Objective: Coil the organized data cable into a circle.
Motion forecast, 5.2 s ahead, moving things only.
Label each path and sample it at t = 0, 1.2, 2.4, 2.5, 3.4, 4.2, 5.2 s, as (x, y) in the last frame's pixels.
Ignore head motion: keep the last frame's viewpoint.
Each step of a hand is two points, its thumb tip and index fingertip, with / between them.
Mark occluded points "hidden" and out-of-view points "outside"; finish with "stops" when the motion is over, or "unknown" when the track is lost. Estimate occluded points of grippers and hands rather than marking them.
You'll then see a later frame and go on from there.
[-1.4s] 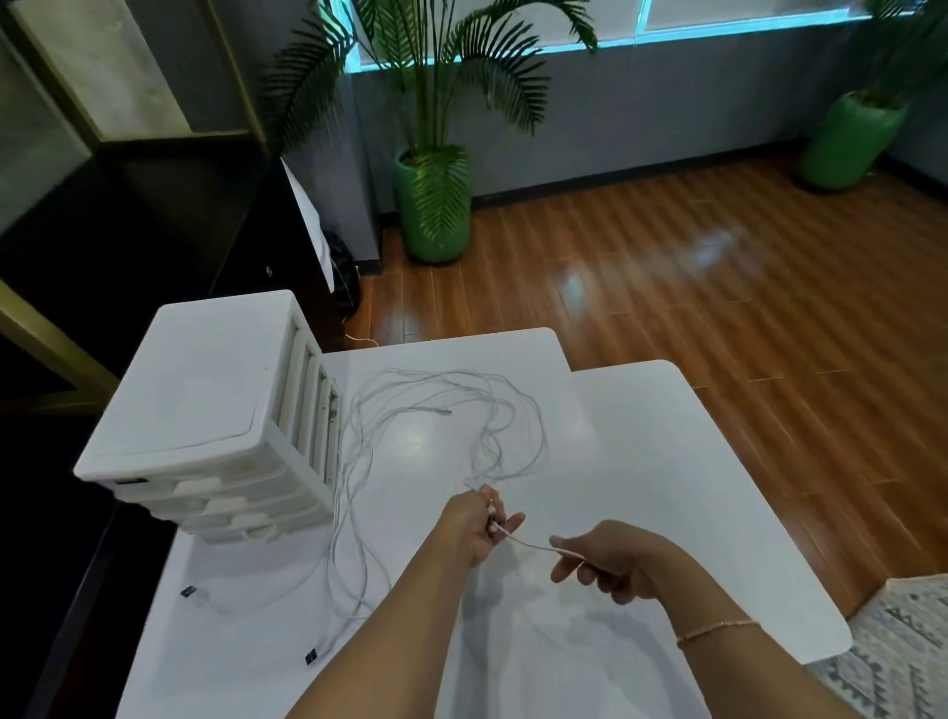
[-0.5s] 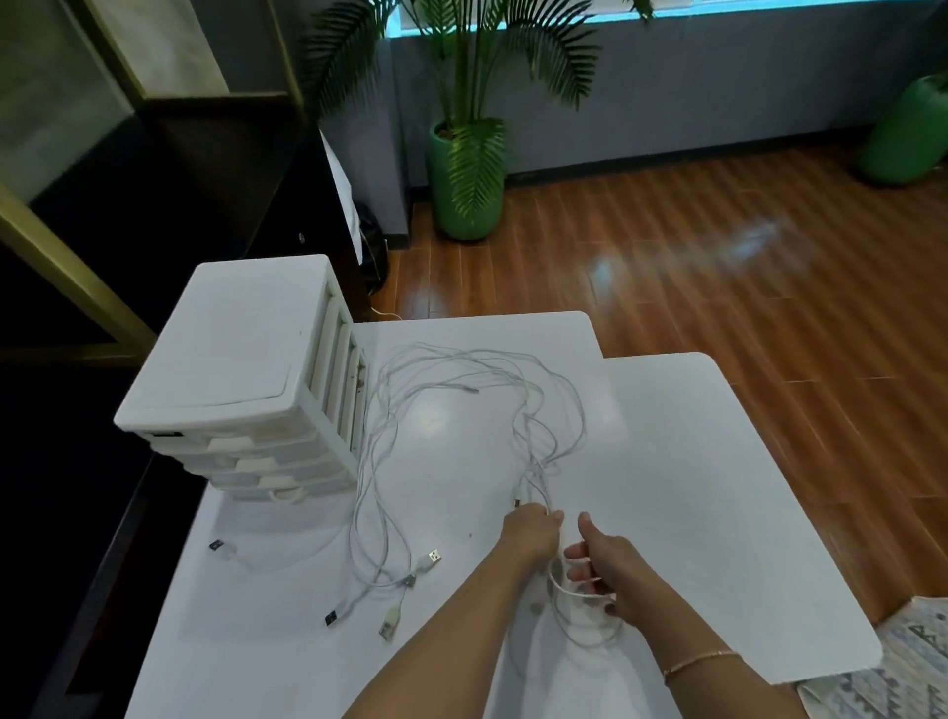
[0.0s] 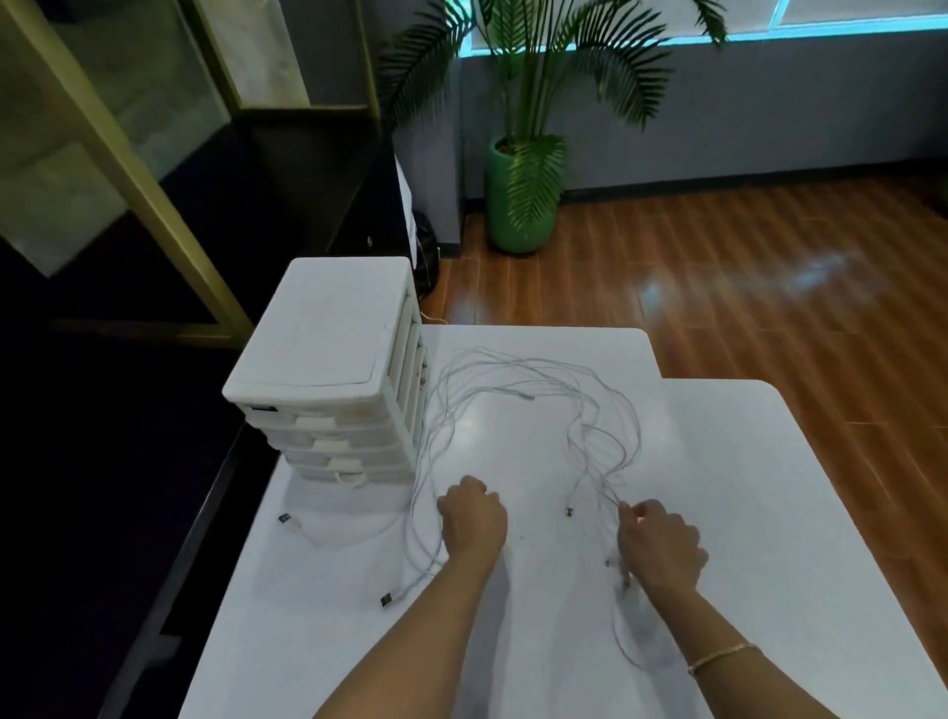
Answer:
bunch of white data cables: (526, 377) (516, 378) (379, 469) (377, 476) (331, 501) (342, 501) (331, 500)
left hand: (487, 488)/(478, 484) (399, 503)/(391, 489) (355, 486)/(363, 503) (360, 488)/(366, 501) (322, 497)/(338, 516) (304, 518)/(330, 501) (313, 514)/(332, 518)
right hand: (629, 501)/(640, 513) (425, 505)/(387, 461) (402, 457)/(391, 467) (379, 476)/(366, 475) (336, 498)/(338, 517) (355, 496)/(351, 512) (337, 486)/(331, 496)

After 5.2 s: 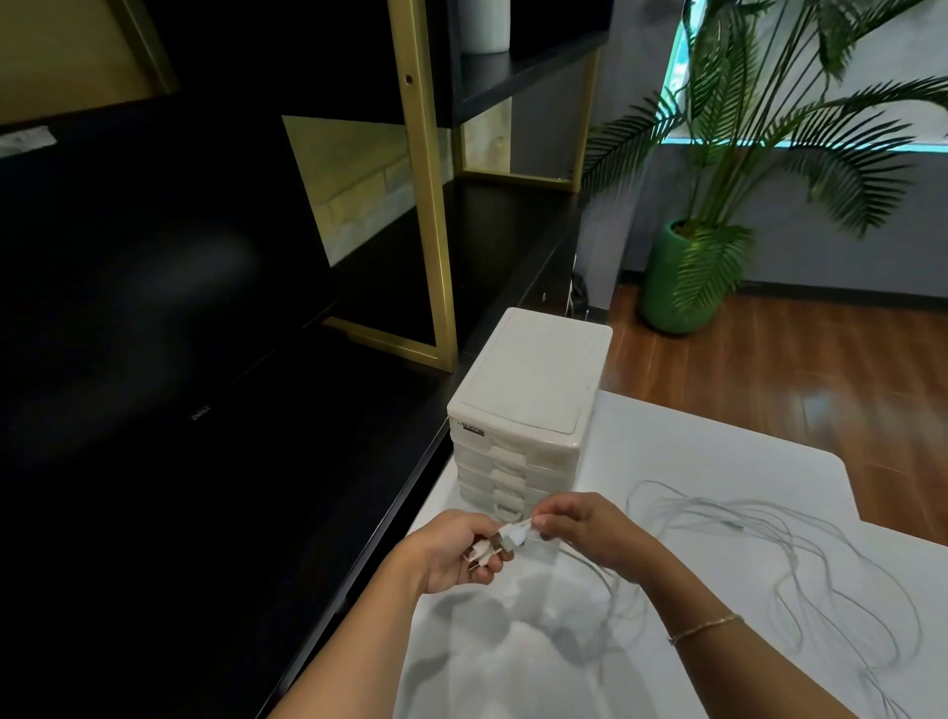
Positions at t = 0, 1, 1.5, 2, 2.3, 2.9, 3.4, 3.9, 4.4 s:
bunch of white data cables: (521, 531) (507, 529) (509, 528) (491, 553) (487, 551) (509, 558) (519, 559) (515, 576) (490, 552)
left hand: (501, 537)/(518, 547) (504, 537)/(496, 519) (502, 510)/(528, 535) (482, 531)/(506, 541) (475, 524)/(494, 528) (495, 534)/(519, 546) (490, 529)/(514, 539) (478, 522)/(497, 531) (473, 529)/(491, 532)
right hand: (529, 521)/(527, 528) (506, 526)/(504, 555) (509, 524)/(501, 548) (494, 567)/(469, 537) (491, 557)/(487, 579) (499, 581)/(518, 581) (500, 568)/(559, 595) (497, 543)/(504, 575) (489, 551)/(472, 554)

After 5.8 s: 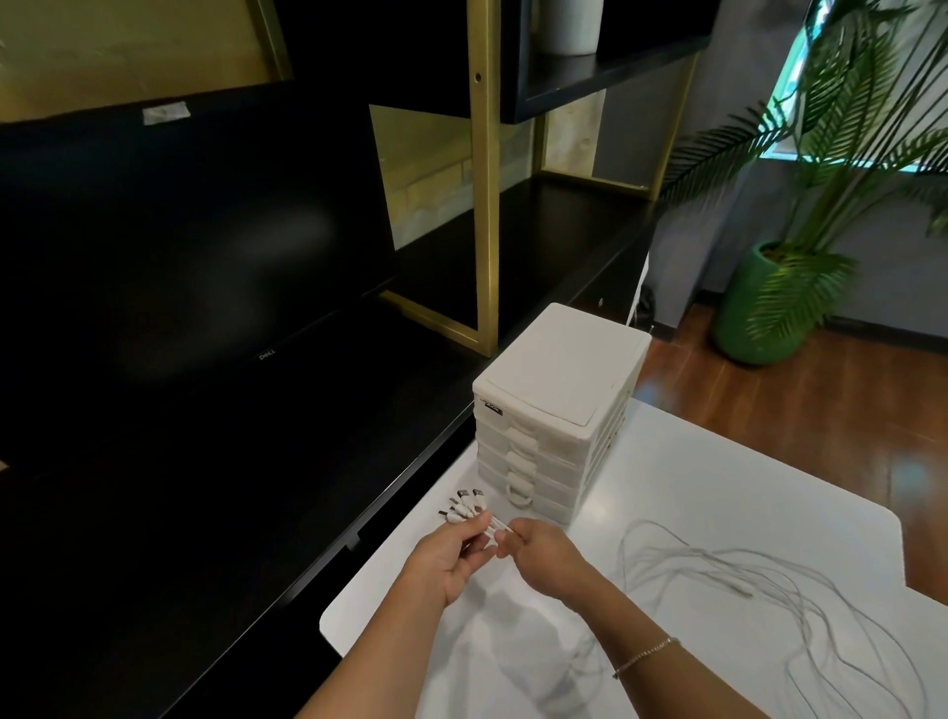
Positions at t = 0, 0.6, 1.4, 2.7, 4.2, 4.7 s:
bunch of white data cables: (496, 528) (490, 532) (481, 547) (478, 533) (505, 541) (507, 552)
left hand: (494, 524)/(492, 525) (476, 511)/(484, 510) (467, 493)/(482, 498) (474, 485)/(491, 489) (495, 528)/(506, 518) (492, 529)/(504, 525)
right hand: (496, 524)/(499, 556) (496, 528)/(491, 560) (491, 544)/(482, 574) (483, 534)/(476, 558) (511, 544)/(518, 577) (520, 561)/(518, 582)

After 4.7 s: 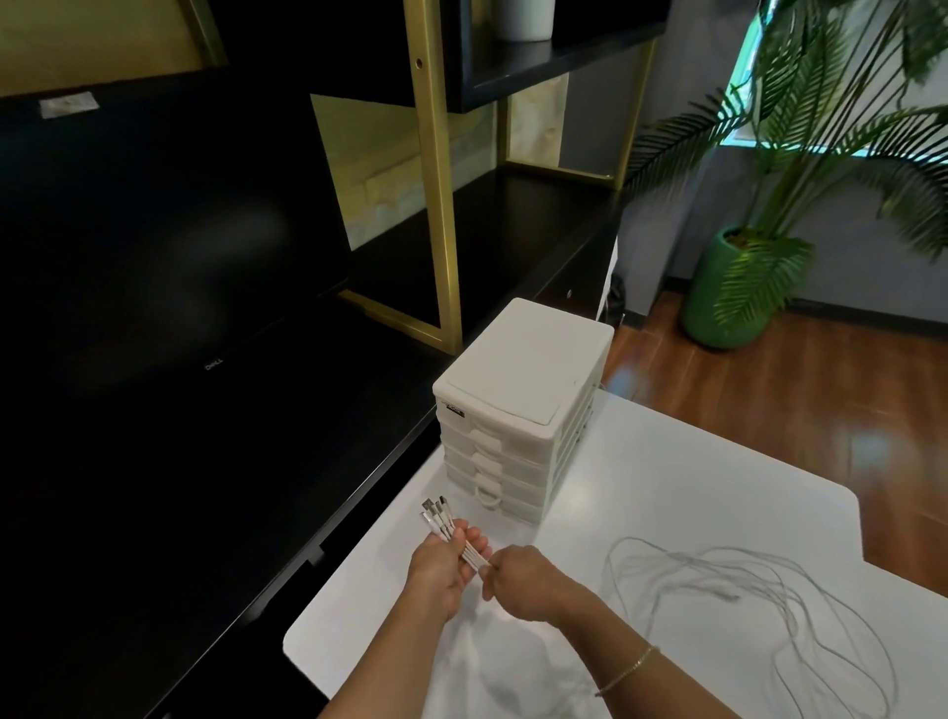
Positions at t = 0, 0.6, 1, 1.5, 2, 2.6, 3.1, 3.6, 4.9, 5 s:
bunch of white data cables: (474, 557) (486, 564) (507, 578) (505, 587) (519, 581) (506, 595) (530, 598) (532, 602) (583, 597) (592, 597)
left hand: (459, 534)/(471, 529) (461, 539)/(475, 535) (497, 568)/(507, 560) (485, 563)/(490, 553) (510, 564)/(519, 553) (478, 567)/(494, 568) (515, 572)/(526, 573) (508, 574)/(523, 573) (506, 548)/(520, 545) (505, 547)/(519, 545)
right hand: (486, 566)/(486, 587) (511, 576)/(502, 603) (517, 585)/(517, 608) (521, 615)/(515, 634) (539, 591)/(538, 607) (522, 606)/(519, 649) (547, 609)/(549, 632) (539, 621)/(551, 651) (605, 636)/(640, 629) (622, 636)/(642, 617)

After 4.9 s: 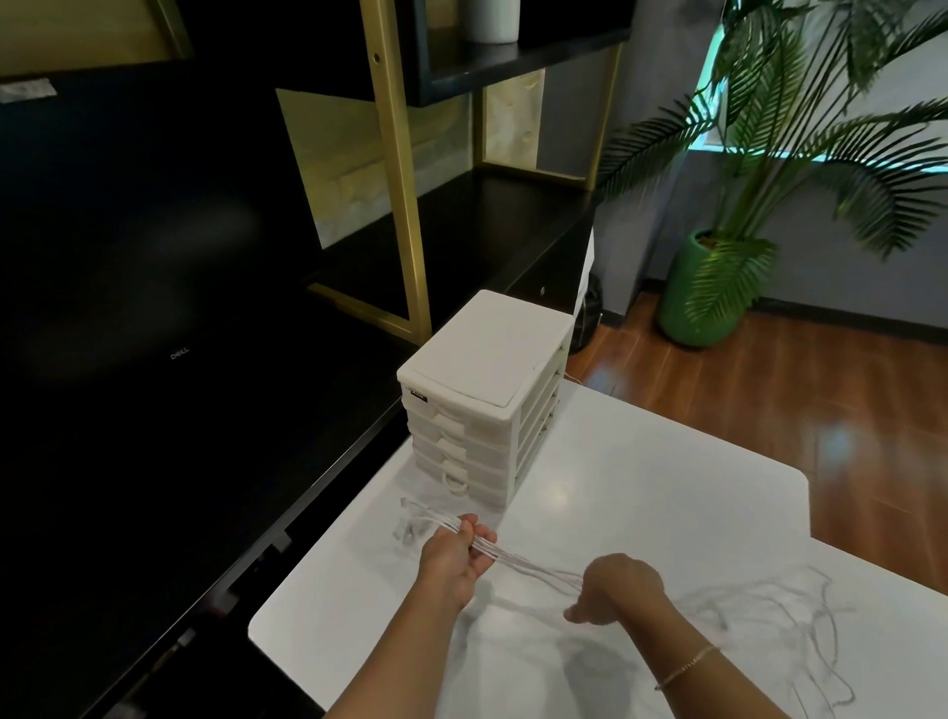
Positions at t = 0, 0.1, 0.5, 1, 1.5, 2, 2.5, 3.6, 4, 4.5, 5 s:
bunch of white data cables: (541, 572) (550, 573) (564, 562) (574, 550) (583, 542) (489, 528) (484, 518) (516, 512) (527, 510) (527, 507) (540, 502)
left hand: (467, 528)/(481, 524) (467, 527)/(479, 524) (464, 520)/(477, 516) (461, 519)/(472, 514) (447, 512)/(458, 505) (456, 509)/(469, 503) (463, 507)/(477, 505) (516, 482)/(513, 525) (526, 492)/(509, 530) (546, 510)/(530, 528) (524, 490)/(505, 510)
right hand: (560, 608)/(595, 602) (577, 608)/(598, 591) (635, 589)/(630, 584) (633, 590)/(644, 578) (651, 557)/(651, 537) (483, 536)/(490, 537) (497, 515)/(495, 546) (510, 518)/(517, 537) (523, 509)/(529, 528) (534, 496)/(549, 525) (554, 500)/(552, 532)

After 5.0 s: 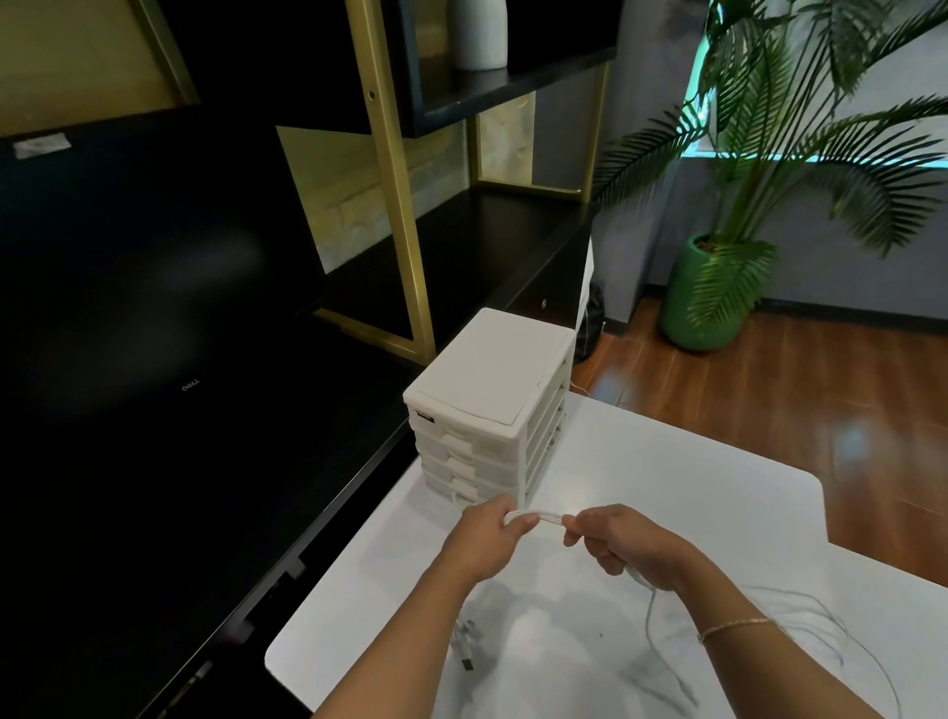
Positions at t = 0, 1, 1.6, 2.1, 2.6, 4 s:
right hand: (563, 515)/(563, 548) (545, 512)/(547, 522) (537, 509)/(542, 522) (532, 507)/(531, 528) (541, 501)/(545, 532) (555, 493)/(568, 517)

